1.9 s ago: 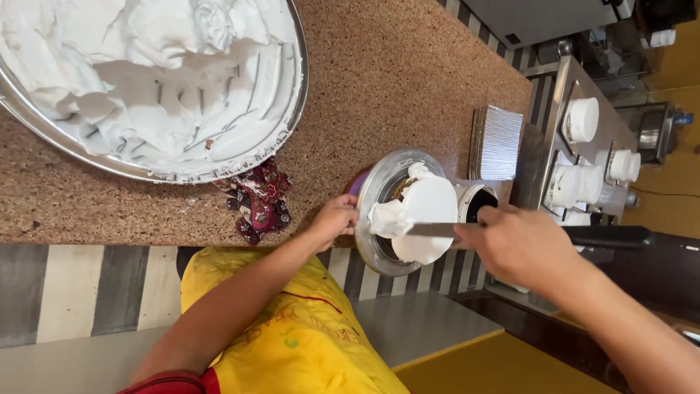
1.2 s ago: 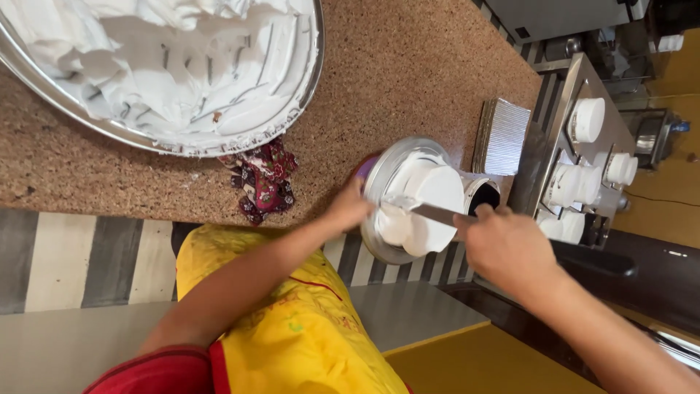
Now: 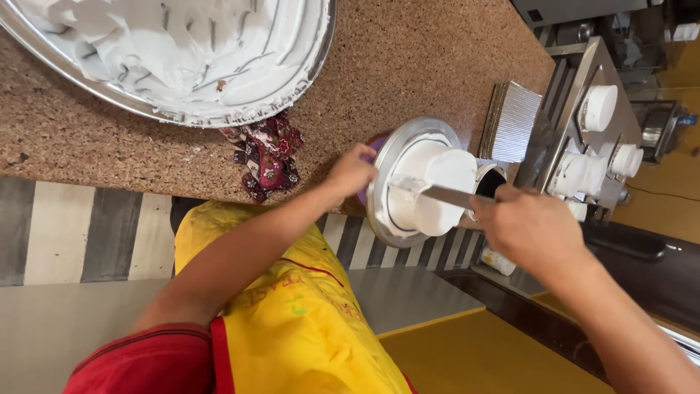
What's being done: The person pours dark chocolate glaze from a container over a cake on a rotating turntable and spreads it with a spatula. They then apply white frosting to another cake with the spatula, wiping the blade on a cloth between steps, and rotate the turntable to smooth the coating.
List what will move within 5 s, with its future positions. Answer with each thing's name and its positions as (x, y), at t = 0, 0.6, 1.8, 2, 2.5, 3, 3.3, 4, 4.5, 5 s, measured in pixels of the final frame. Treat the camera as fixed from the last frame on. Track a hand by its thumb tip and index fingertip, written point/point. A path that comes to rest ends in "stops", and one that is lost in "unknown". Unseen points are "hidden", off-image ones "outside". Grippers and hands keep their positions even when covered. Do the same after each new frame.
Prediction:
long metal spatula with black handle: (481, 205) (477, 215) (293, 175) (329, 256) (398, 301) (383, 293) (325, 257) (407, 268) (401, 245) (398, 267)
round metal cake turntable: (413, 182) (412, 176) (435, 219) (435, 219) (430, 218) (397, 191) (409, 194) (418, 197) (422, 193) (420, 199)
round white frosted cake: (435, 190) (436, 185) (461, 225) (461, 225) (452, 222) (414, 193) (430, 195) (436, 199) (439, 193) (437, 199)
left hand: (372, 179)/(375, 163) (367, 190)/(371, 178) (220, 159)/(204, 129) (240, 158)/(240, 138) (334, 226)/(338, 221) (313, 152)/(330, 152) (313, 157)/(338, 148) (350, 190)/(341, 166) (351, 220)/(346, 198) (344, 222)/(342, 206)
right hand: (480, 212)/(486, 208) (478, 221)/(472, 208) (296, 185)/(286, 177) (333, 273)/(334, 252) (395, 313)/(404, 294) (381, 307)/(386, 286) (335, 280)/(327, 256) (392, 304)/(406, 278) (389, 265)/(397, 244) (384, 292)/(396, 272)

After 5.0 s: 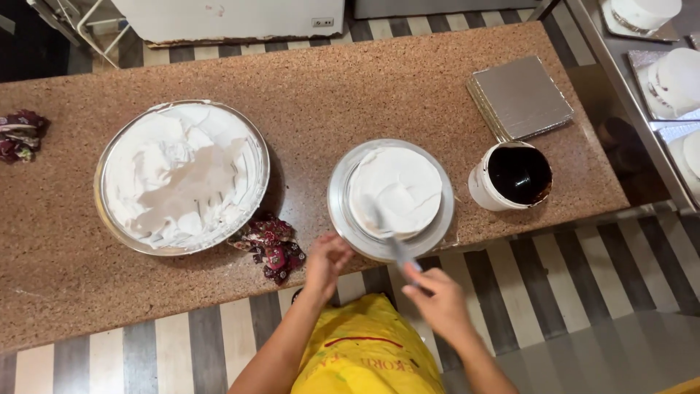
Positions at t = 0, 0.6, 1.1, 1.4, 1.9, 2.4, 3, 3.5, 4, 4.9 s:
long metal spatula with black handle: (406, 263) (414, 243) (437, 253) (422, 256) (423, 253) (424, 254) (385, 296) (270, 237) (484, 260) (504, 221)
round metal cake turntable: (390, 200) (388, 195) (380, 195) (384, 205) (390, 200) (395, 203) (381, 204) (400, 202) (379, 207) (407, 188)
round white frosted cake: (395, 192) (392, 187) (384, 186) (388, 197) (392, 194) (398, 196) (384, 196) (407, 195) (382, 200) (405, 189)
left hand: (350, 250)/(348, 241) (342, 237)/(342, 228) (333, 232)/(339, 244) (305, 239)/(311, 248) (366, 288)/(372, 288) (382, 319)/(391, 319) (323, 225)/(337, 230) (299, 297)/(306, 288) (319, 179)/(329, 182) (485, 276)/(474, 225)
right hand: (406, 290)/(406, 267) (413, 272)/(417, 247) (440, 282)/(443, 263) (427, 284)/(426, 267) (428, 278)/(426, 261) (427, 278)/(426, 260) (407, 316)/(392, 301) (271, 251)/(262, 234) (484, 275)/(488, 255) (499, 237)/(500, 212)

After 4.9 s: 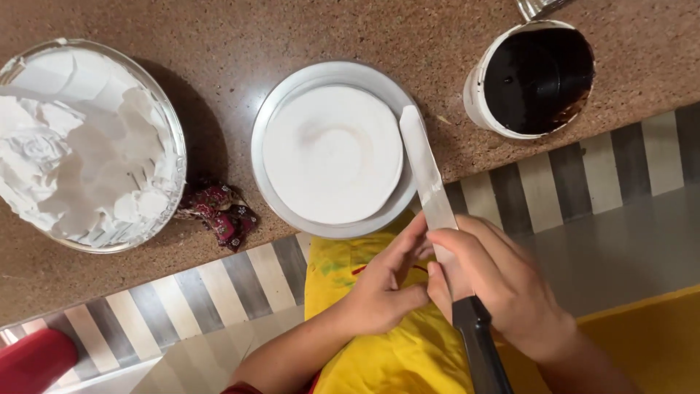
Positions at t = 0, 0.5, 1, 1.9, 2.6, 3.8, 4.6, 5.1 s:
long metal spatula with black handle: (446, 241) (438, 217) (438, 222) (261, 222) (355, 239) (461, 244) (460, 226) (460, 231)
round metal cake turntable: (337, 150) (341, 144) (341, 139) (291, 150) (318, 157) (356, 151) (356, 143) (355, 143)
round white frosted cake: (332, 153) (340, 153) (339, 149) (298, 144) (325, 151) (349, 160) stops
left hand: (427, 292)/(427, 211) (433, 268)/(422, 196) (431, 263)/(425, 194) (243, 225)/(229, 199) (240, 127)/(257, 125) (424, 306)/(433, 219) (425, 282)/(432, 204) (422, 285)/(433, 208)
right hand: (436, 265)/(439, 230) (427, 241)/(428, 204) (424, 238)/(428, 207) (277, 238)/(284, 240) (362, 269)/(364, 266) (448, 273)/(456, 231) (448, 245)/(450, 208) (447, 246)/(450, 212)

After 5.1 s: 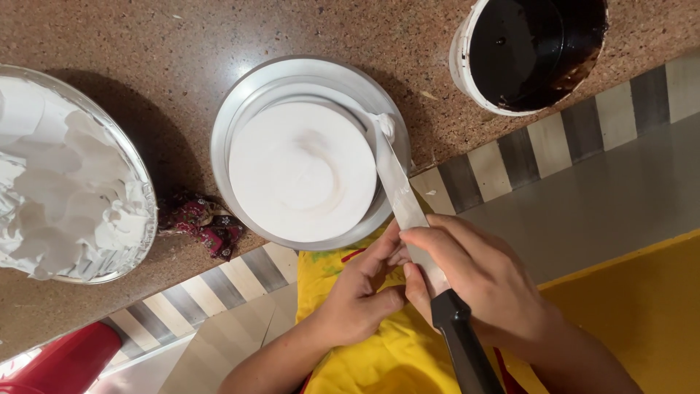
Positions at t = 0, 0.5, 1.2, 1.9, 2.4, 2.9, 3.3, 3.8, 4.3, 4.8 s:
long metal spatula with black handle: (424, 252) (440, 268) (263, 247) (366, 294) (425, 266) (408, 275) (192, 236) (55, 237) (129, 222) (137, 227)
round metal cake turntable: (311, 153) (292, 155) (271, 179) (247, 171) (299, 157) (259, 184) (272, 200) (249, 179) (224, 193) (233, 176)
round white frosted cake: (302, 171) (288, 168) (275, 171) (250, 161) (295, 147) (258, 173) (277, 189) (264, 177) (233, 185) (242, 167)
left hand: (399, 300)/(405, 215) (380, 309)/(398, 243) (217, 235)/(211, 209) (213, 188)/(233, 173) (322, 281)/(327, 275) (231, 198)/(242, 177) (200, 234)/(192, 215) (295, 213)/(294, 185) (255, 206)/(249, 171) (267, 205)/(270, 179)
right hand: (412, 269)/(411, 232) (419, 284)/(424, 243) (278, 270)/(284, 270) (348, 312)/(374, 276) (421, 270)/(424, 242) (411, 290)/(415, 260) (215, 253)/(194, 234) (61, 251)/(69, 225) (141, 237)/(142, 223) (145, 239)/(149, 223)

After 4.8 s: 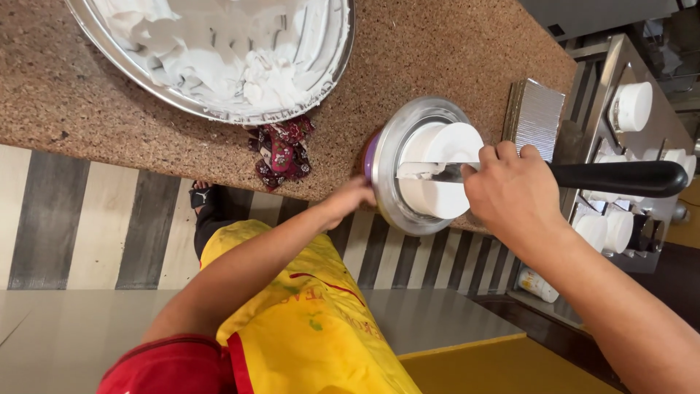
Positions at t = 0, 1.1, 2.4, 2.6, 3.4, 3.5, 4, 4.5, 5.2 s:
long metal spatula with black handle: (492, 173) (484, 179) (343, 221) (421, 292) (444, 283) (444, 284) (442, 286) (442, 284) (499, 327)
round metal cake turntable: (422, 166) (421, 163) (442, 183) (438, 186) (465, 211) (466, 211) (462, 209) (456, 205) (451, 194)
round white frosted cake: (443, 170) (442, 166) (456, 182) (449, 182) (471, 205) (471, 205) (466, 204) (460, 199) (456, 189)
left hand: (374, 194)/(373, 175) (375, 214)/(378, 208) (261, 148)/(255, 115) (375, 138)/(366, 132) (421, 314)/(435, 284) (422, 317)/(439, 287) (418, 312)/(433, 284) (419, 310)/(432, 283) (387, 240)/(383, 214)
right hand: (477, 181)/(480, 173) (473, 185)/(470, 174) (343, 243)/(342, 216) (420, 309)/(419, 292) (442, 295)/(440, 280) (442, 294)/(440, 280) (441, 291)/(439, 277) (442, 290)/(439, 277) (490, 331)/(488, 327)

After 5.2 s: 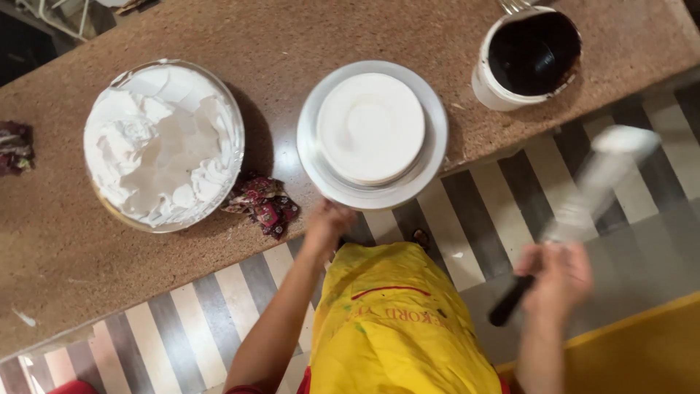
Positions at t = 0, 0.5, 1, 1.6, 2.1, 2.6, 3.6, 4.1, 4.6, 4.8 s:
long metal spatula with black handle: (567, 230) (307, 211) (293, 237) (471, 256) (439, 225) (435, 221) (425, 211) (417, 203) (405, 197) (401, 195)
round metal cake turntable: (372, 135) (361, 141) (341, 137) (351, 148) (341, 146) stops
round white frosted cake: (370, 128) (365, 131) (346, 128) (356, 140) (350, 136) (356, 134) stops
left hand: (346, 215)/(344, 193) (326, 228)/(325, 214) (298, 203)/(311, 194) (367, 270)/(372, 268) (412, 270)/(421, 225) (411, 262)/(422, 220) (402, 251)/(412, 213) (392, 243)/(402, 207) (380, 238)/(388, 200) (377, 237)/(384, 201)
right hand: (552, 241)/(552, 237) (326, 239)/(317, 219) (308, 259)/(299, 237) (467, 270)/(478, 254) (438, 230)/(440, 215) (434, 224)/(436, 209) (424, 215)/(429, 200) (413, 208)/(420, 194) (400, 203)/(410, 190) (396, 203)/(405, 189)

